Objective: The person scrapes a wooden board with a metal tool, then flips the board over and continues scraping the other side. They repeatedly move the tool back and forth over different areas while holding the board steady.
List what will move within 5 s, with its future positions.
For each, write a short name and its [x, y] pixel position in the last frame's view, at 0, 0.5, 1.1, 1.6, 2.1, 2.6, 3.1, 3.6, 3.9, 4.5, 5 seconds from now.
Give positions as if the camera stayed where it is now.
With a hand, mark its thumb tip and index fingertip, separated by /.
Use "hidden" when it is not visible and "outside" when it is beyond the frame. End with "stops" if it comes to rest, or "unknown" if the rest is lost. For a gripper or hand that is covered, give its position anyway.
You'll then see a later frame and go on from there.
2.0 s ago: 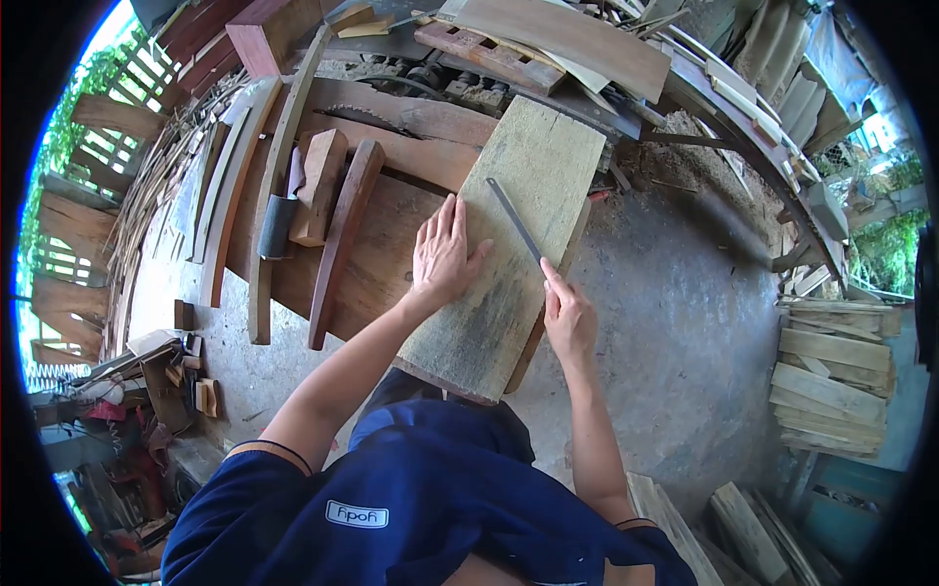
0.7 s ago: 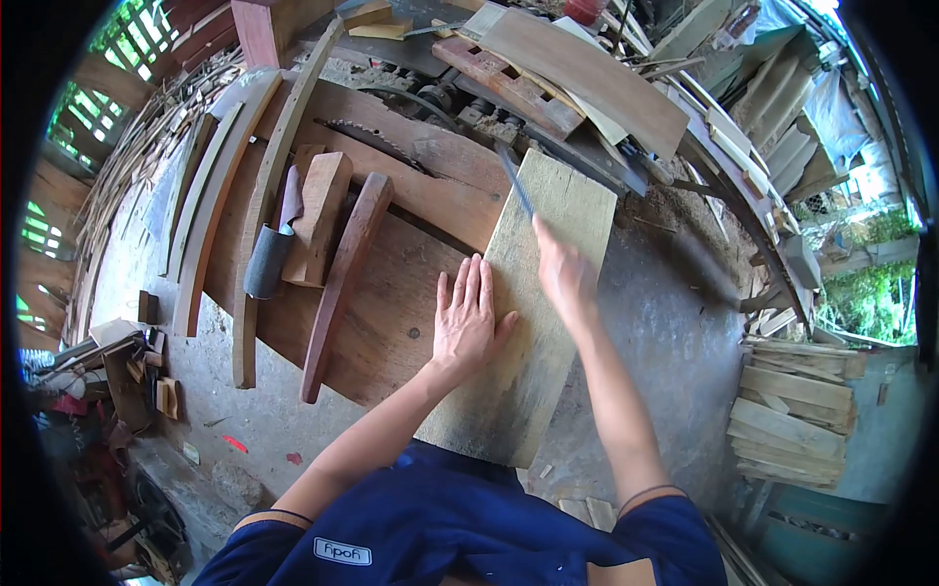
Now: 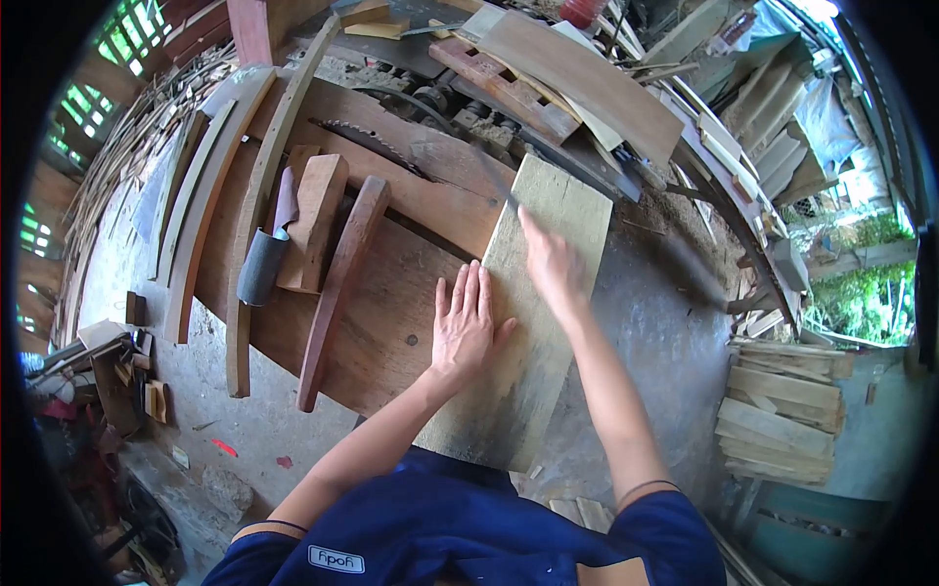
flat metal scraper blade: [500, 185] [525, 150] [525, 177] [538, 169] [560, 158] [566, 165] [510, 215] [515, 199] [497, 248] [516, 179] [513, 160]
right hand: [533, 241]/[525, 212] [542, 197]/[536, 170] [552, 229]/[544, 200] [563, 229]/[554, 202] [576, 207]/[568, 180] [578, 208]/[574, 183] [539, 276]/[529, 242] [536, 256]/[529, 224] [529, 308]/[516, 277] [541, 236]/[530, 207] [535, 221]/[528, 191]

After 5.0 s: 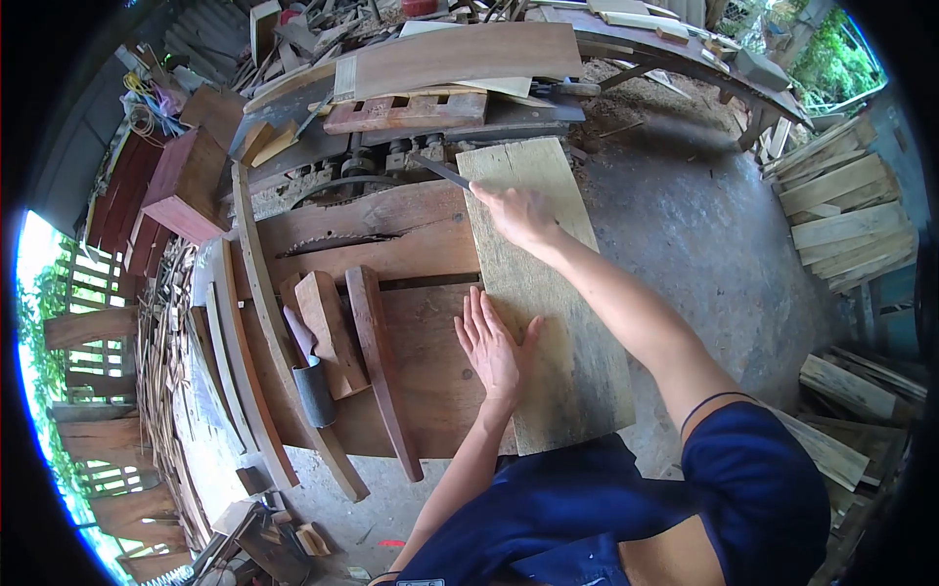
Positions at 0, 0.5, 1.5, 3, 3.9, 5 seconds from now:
flat metal scraper blade: [445, 173] [448, 212] [458, 148] [500, 169] [483, 151] [524, 184]
right hand: [501, 207]/[477, 187] [514, 223]/[489, 211] [499, 172]/[478, 154] [552, 206]/[531, 191] [530, 176]/[508, 161] [577, 234]/[556, 209]

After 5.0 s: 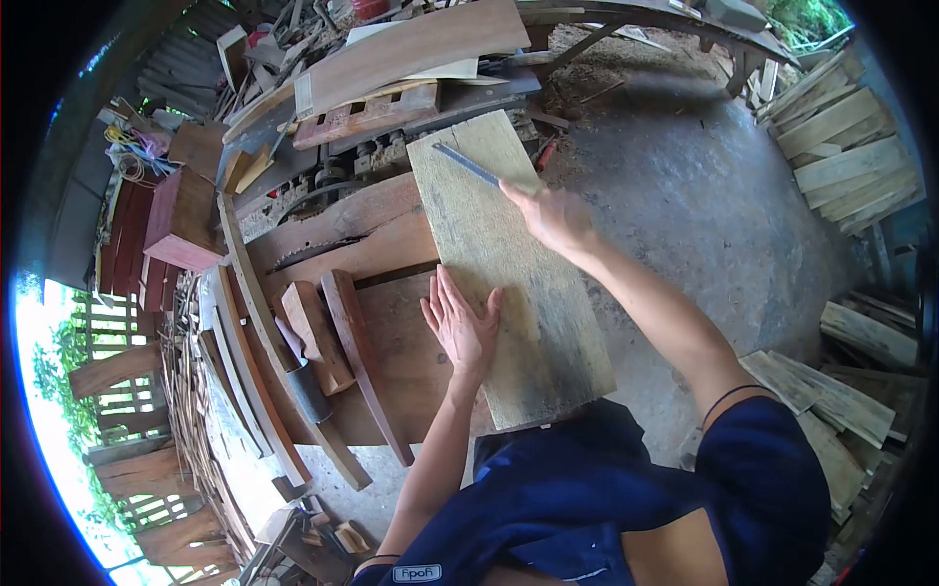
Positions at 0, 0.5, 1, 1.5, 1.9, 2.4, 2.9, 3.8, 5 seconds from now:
flat metal scraper blade: [469, 166] [472, 180] [487, 188] [503, 193] [500, 154] [503, 167] [504, 179] [496, 170] [480, 118]
left hand: [501, 291]/[437, 268] [501, 290]/[436, 267] [498, 289]/[436, 268] [499, 280]/[435, 261] [515, 271]/[440, 252] stops
right hand: [532, 205]/[508, 184] [537, 219]/[510, 198] [548, 226]/[519, 204] [568, 237]/[542, 211] [557, 197]/[534, 172] [562, 208]/[537, 185] [561, 213]/[541, 190] [555, 206]/[531, 183] [532, 145]/[512, 126]

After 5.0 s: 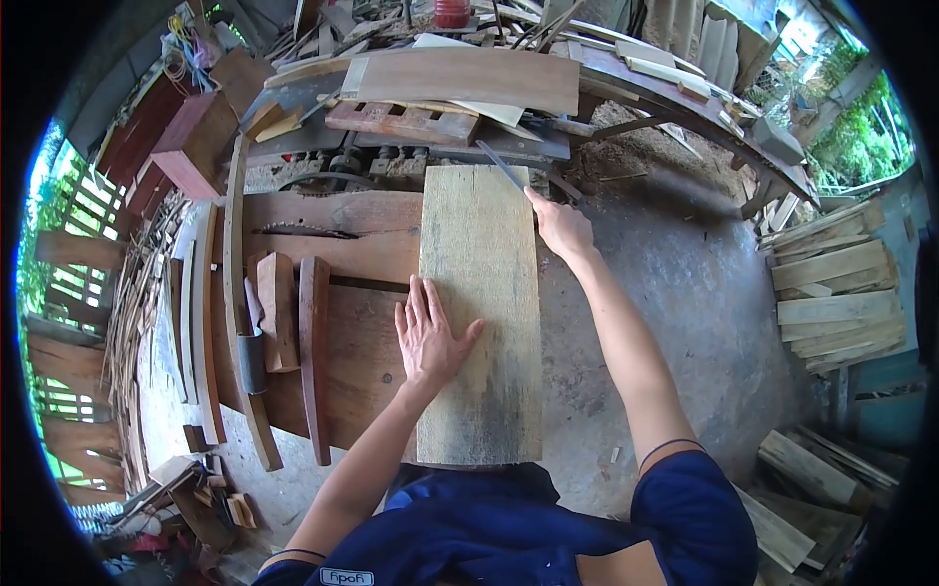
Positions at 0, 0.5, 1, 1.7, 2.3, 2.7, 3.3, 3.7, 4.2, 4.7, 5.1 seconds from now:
flat metal scraper blade: [505, 168] [507, 154] [507, 176] [490, 188] [475, 158] [468, 169] [458, 161] [441, 171] [422, 165] [425, 159] [436, 159]
right hand: [542, 211]/[530, 187] [542, 198]/[529, 174] [537, 222]/[527, 199] [530, 230]/[517, 208] [508, 193]/[494, 174] [501, 202]/[487, 179] [489, 194]/[480, 176] [483, 209]/[464, 191] [462, 202]/[444, 181] [464, 191]/[444, 170] [470, 193]/[452, 170]

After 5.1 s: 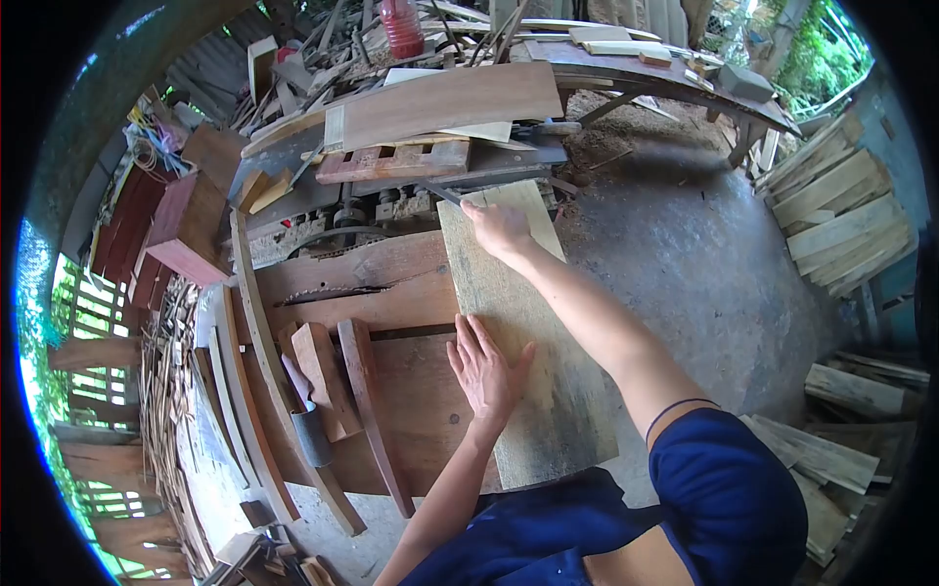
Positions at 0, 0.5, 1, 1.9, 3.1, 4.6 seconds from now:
flat metal scraper blade: [445, 193] [474, 191] [495, 199] [515, 188] [529, 249] [530, 249]
right hand: [486, 219]/[462, 201] [519, 224]/[501, 206] [541, 242]/[522, 219] [559, 232]/[540, 211] [575, 294]/[563, 270] [574, 291]/[562, 273]

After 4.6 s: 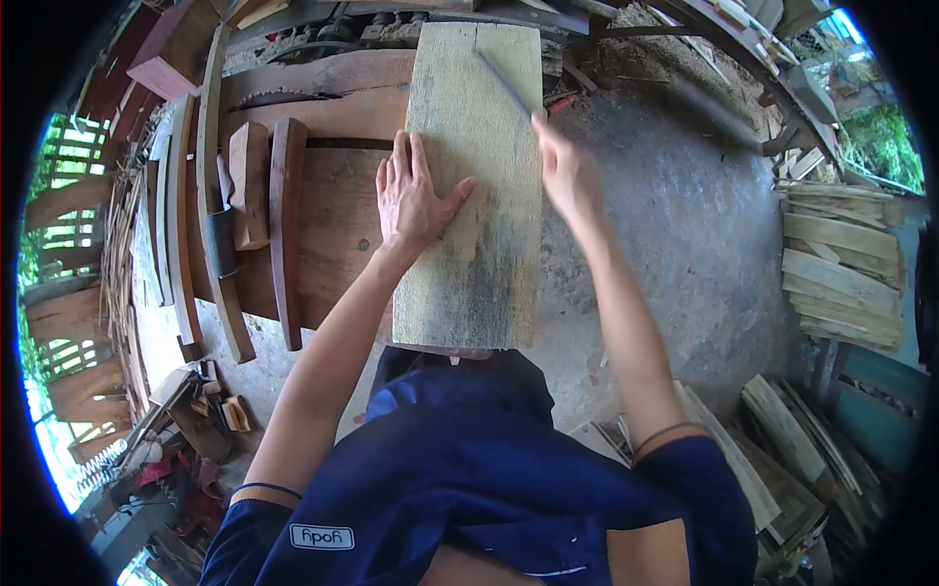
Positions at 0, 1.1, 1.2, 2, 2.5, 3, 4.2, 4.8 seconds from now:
flat metal scraper blade: [506, 85] [500, 164] [499, 186] [506, 100] [501, 105] [498, 118] [505, 91] [510, 74]
right hand: [542, 145]/[536, 123] [540, 236]/[534, 206] [541, 249]/[534, 220] [538, 168]/[537, 143] [536, 172]/[532, 147] [536, 189]/[530, 160] [550, 159]/[538, 127] [550, 139]/[541, 109]

